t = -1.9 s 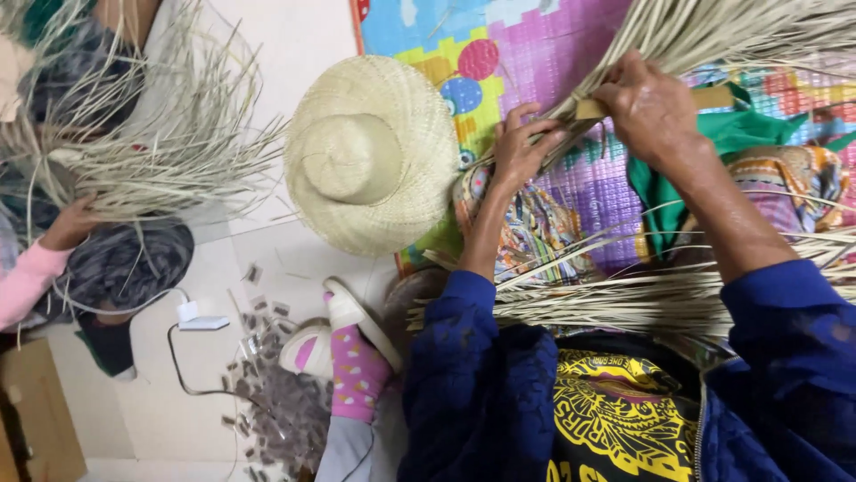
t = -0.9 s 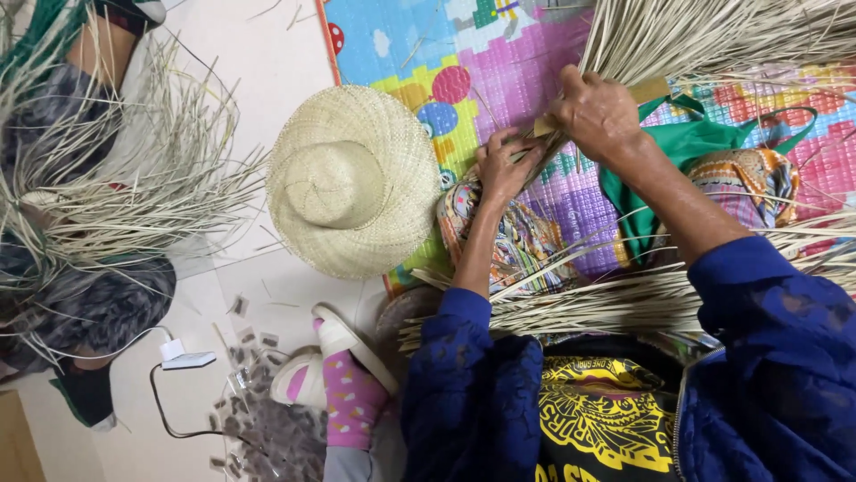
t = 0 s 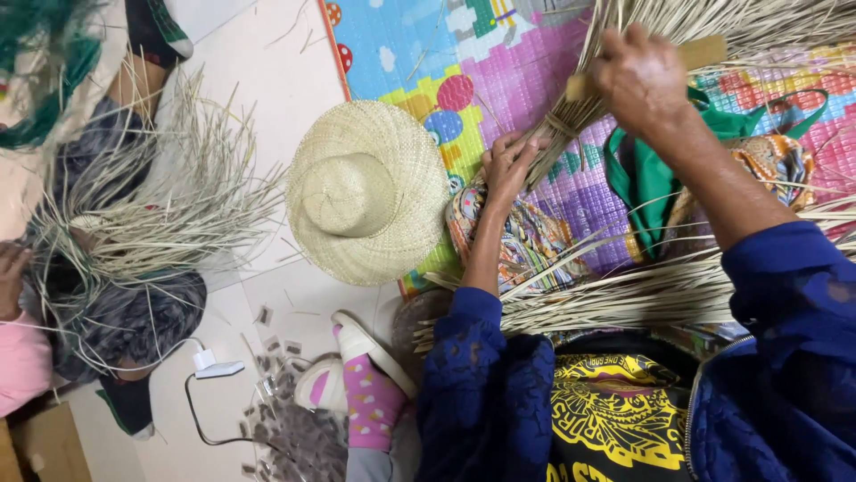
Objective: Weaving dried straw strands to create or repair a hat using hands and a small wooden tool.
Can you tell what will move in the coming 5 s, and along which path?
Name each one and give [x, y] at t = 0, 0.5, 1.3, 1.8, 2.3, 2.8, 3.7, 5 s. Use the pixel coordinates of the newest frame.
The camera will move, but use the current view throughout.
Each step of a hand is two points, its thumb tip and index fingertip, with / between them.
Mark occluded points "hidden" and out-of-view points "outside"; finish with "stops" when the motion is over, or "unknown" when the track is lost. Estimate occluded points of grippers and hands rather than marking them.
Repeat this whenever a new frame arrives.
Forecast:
flat wooden tool: [646, 70] outside [697, 27] [662, 51] [658, 56] [461, 200] hidden [770, 53]
tied bundle of straw: [642, 33] outside outside outside outside outside outside [529, 21]
a few long straw strands: hidden hidden hidden hidden [526, 147] [505, 92] hidden hidden
left hand: [535, 143]/[544, 145] [530, 141]/[524, 139] [585, 33]/[590, 27] [542, 74]/[537, 81] [442, 244]/[451, 239] [481, 231]/[471, 205] unknown
right hand: [604, 71]/[609, 68] outside [660, 12]/outside [626, 41]/[619, 42] [631, 15]/[625, 22] [425, 199]/[425, 207] [533, 78]/[523, 82] outside

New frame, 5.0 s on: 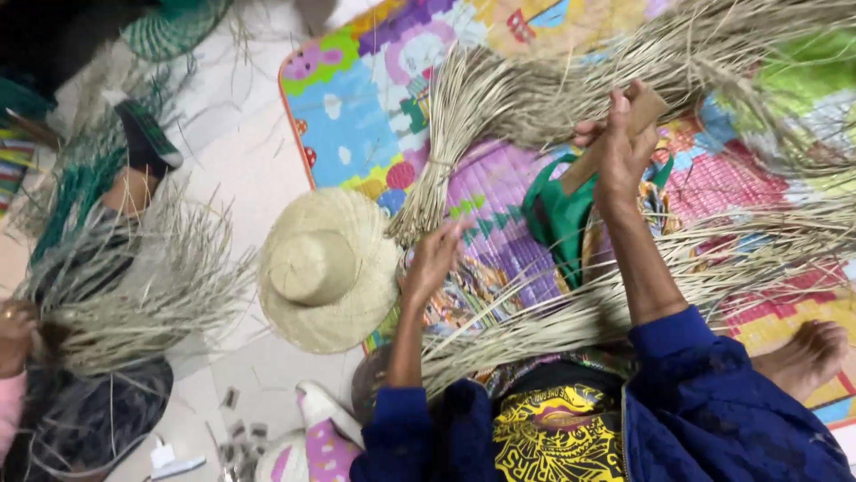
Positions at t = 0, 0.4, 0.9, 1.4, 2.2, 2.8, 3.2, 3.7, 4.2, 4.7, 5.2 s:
flat wooden tool: [611, 141] [528, 210] [518, 222] [532, 234] [533, 225] [525, 230] [533, 223] [526, 227] [524, 251] [525, 244] [528, 242]
a few long straw strands: hidden [516, 145] [491, 156] [486, 180] [488, 182] [493, 182] [502, 179] [501, 169] [515, 182] [528, 138] [528, 188]
left hand: [457, 230]/[468, 230] [483, 222]/[493, 223] [483, 242]/[488, 239] [499, 239]/[502, 237] [496, 208]/[499, 212] [490, 202]/[498, 201] [497, 219]/[503, 219] [486, 235]/[489, 231] [491, 254]/[487, 245] [489, 249]/[488, 256] [489, 241]/[490, 245]
right hand: [618, 101]/[622, 90] [489, 206]/[496, 202] [483, 227]/[491, 227] [503, 220]/[505, 218] [512, 225]/[513, 227] [505, 222]/[506, 221] [506, 209]/[508, 207] [492, 218]/[499, 214] [503, 243]/[504, 244] [503, 227]/[505, 231] [507, 227]/[506, 230]

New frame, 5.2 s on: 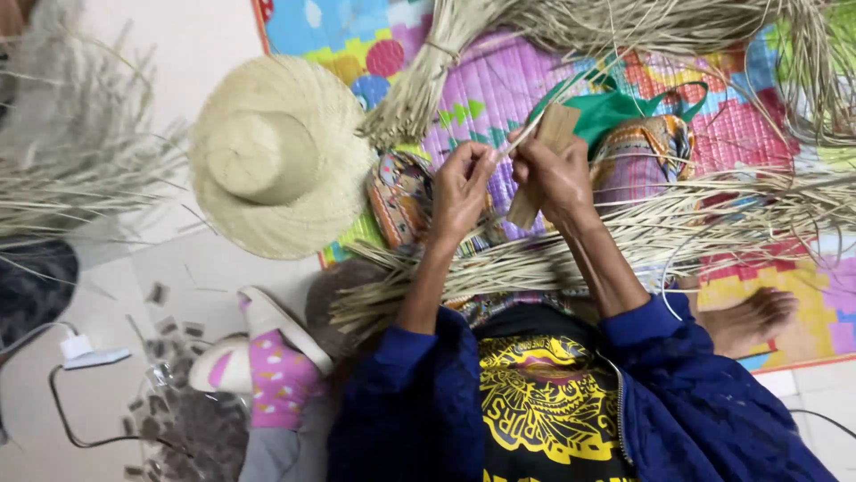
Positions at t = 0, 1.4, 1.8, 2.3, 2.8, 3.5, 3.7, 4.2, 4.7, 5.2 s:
flat wooden tool: [543, 163] [520, 181] [513, 181] [518, 180] [509, 183] [511, 182] [508, 189] [529, 162] outside [701, 120]
a few long straw strands: [562, 91] [500, 117] [513, 105] [520, 101] [501, 107] [494, 81] [535, 79] [529, 85] [635, 112] [512, 85]
left hand: [495, 154]/[493, 160] [478, 184]/[474, 190] [482, 180]/[485, 178] [475, 180]/[482, 185] [484, 187]/[479, 192] [486, 181]/[486, 183] [480, 181]/[483, 179] [499, 206]/[504, 211] [363, 181]/[373, 181] [451, 174]/[447, 180]
right hand: [520, 140]/[519, 143] [487, 167]/[495, 176] [491, 170]/[491, 179] [490, 167]/[496, 169] [488, 171]/[487, 169] [485, 160]/[496, 154] [477, 161]/[489, 168] [512, 131]/[510, 135] outside [711, 79]/[677, 110]

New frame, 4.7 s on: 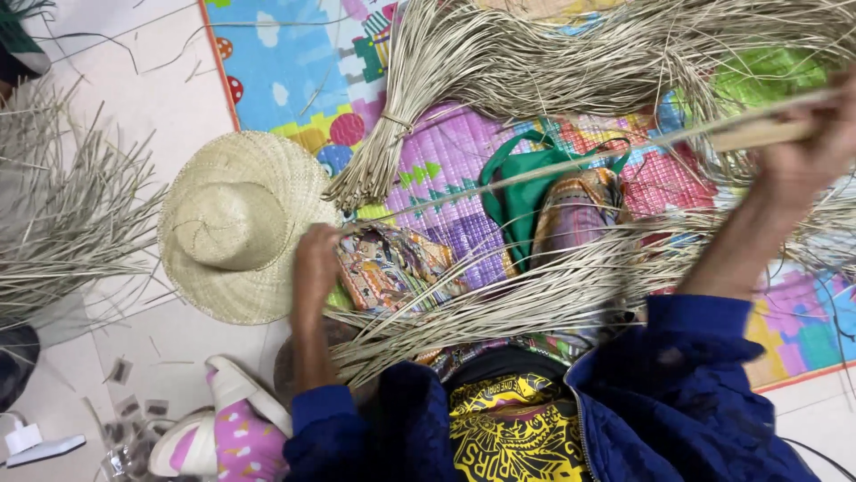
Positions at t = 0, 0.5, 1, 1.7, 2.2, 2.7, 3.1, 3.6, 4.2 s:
flat wooden tool: [769, 134] [632, 166] [489, 223] [466, 225] [469, 214] [549, 137] [667, 101] [565, 154] [445, 217]
a few long straw strands: [575, 163] [470, 146] [471, 148] [489, 149] [509, 172] [506, 138] [535, 172] [460, 158] [485, 148]
left hand: [341, 238]/[350, 237] [423, 225]/[419, 231] [440, 216]/[433, 219] [458, 228]/[449, 227] [457, 219]/[459, 221] [469, 246]/[465, 255] [398, 292]/[396, 294] [365, 241]/[366, 247] [434, 225]/[438, 226]
right hand: [817, 82]/[807, 80] [633, 133]/[611, 159] [474, 226]/[492, 223] [469, 234]/[450, 212] [472, 227]/[460, 205] [539, 143]/[535, 114] [649, 100]/[653, 71] [685, 123]/[677, 140] [449, 229]/[440, 215]

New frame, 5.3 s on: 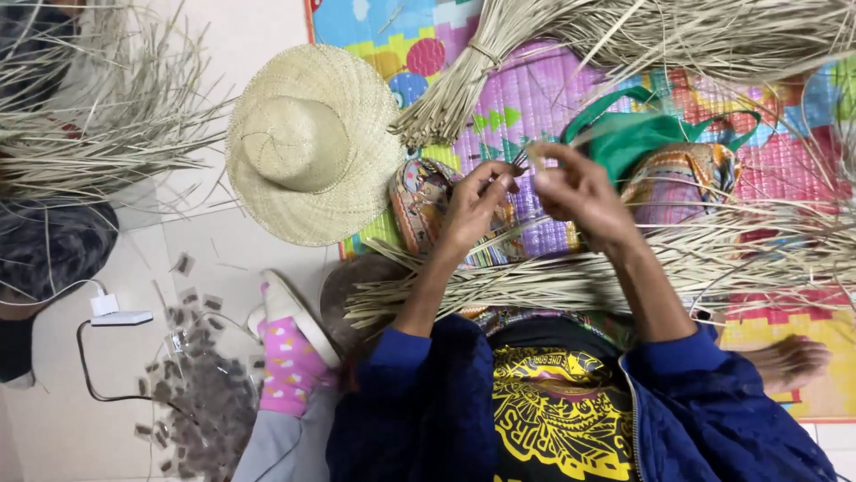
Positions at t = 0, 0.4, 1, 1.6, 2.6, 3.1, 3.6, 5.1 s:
flat wooden tool: [542, 166] [521, 174] [562, 143] [805, 111] [514, 178] [538, 156] [677, 130] [541, 172]
a few long straw strands: [575, 94] [611, 148] [581, 71] [606, 130] [601, 90] [529, 140] [554, 160] [558, 81]
left hand: [505, 176]/[516, 175] [503, 175]/[511, 186] [507, 190]/[504, 208] [425, 197]/[424, 205] [501, 182]/[502, 195] [509, 192]/[514, 205] [426, 249]/[415, 259] [500, 178]/[504, 184]
right hand: [538, 177]/[533, 149] [524, 185]/[520, 166] [562, 147]/[560, 127] [828, 69]/[840, 68] [518, 190]/[510, 170] [542, 161]/[536, 137] [682, 95]/[673, 83] [531, 188]/[534, 144]

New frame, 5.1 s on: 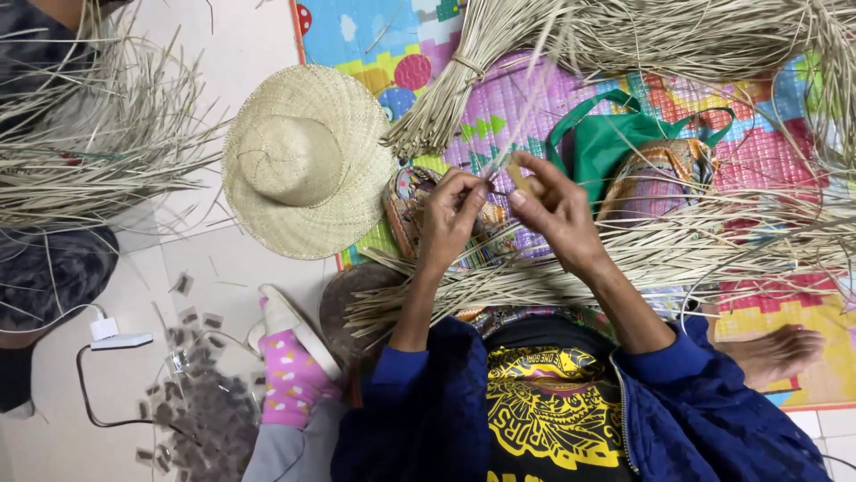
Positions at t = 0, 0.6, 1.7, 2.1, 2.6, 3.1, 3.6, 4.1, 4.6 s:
flat wooden tool: [522, 181] [525, 177] [679, 91] [669, 134] [583, 158] outside [522, 187] [455, 180] [531, 97]
a few long straw strands: [532, 94] [550, 94] [539, 141] [571, 45] [612, 59] [561, 111] [591, 100] [561, 162] [524, 149]
left hand: [484, 189]/[489, 194] [484, 197]/[489, 208] [397, 208]/[396, 214] [374, 166]/[382, 162] [507, 207]/[515, 211] [242, 215]/[241, 222] [486, 192]/[491, 195] [461, 209]/[467, 214] [506, 234]/[500, 264]
right hand: [513, 197]/[514, 155] [523, 188]/[512, 145] [667, 94]/[670, 80] [713, 63]/[655, 94] [558, 131]/[555, 138] outside [506, 172]/[509, 161] [445, 187]/[461, 179] [513, 99]/[517, 85]

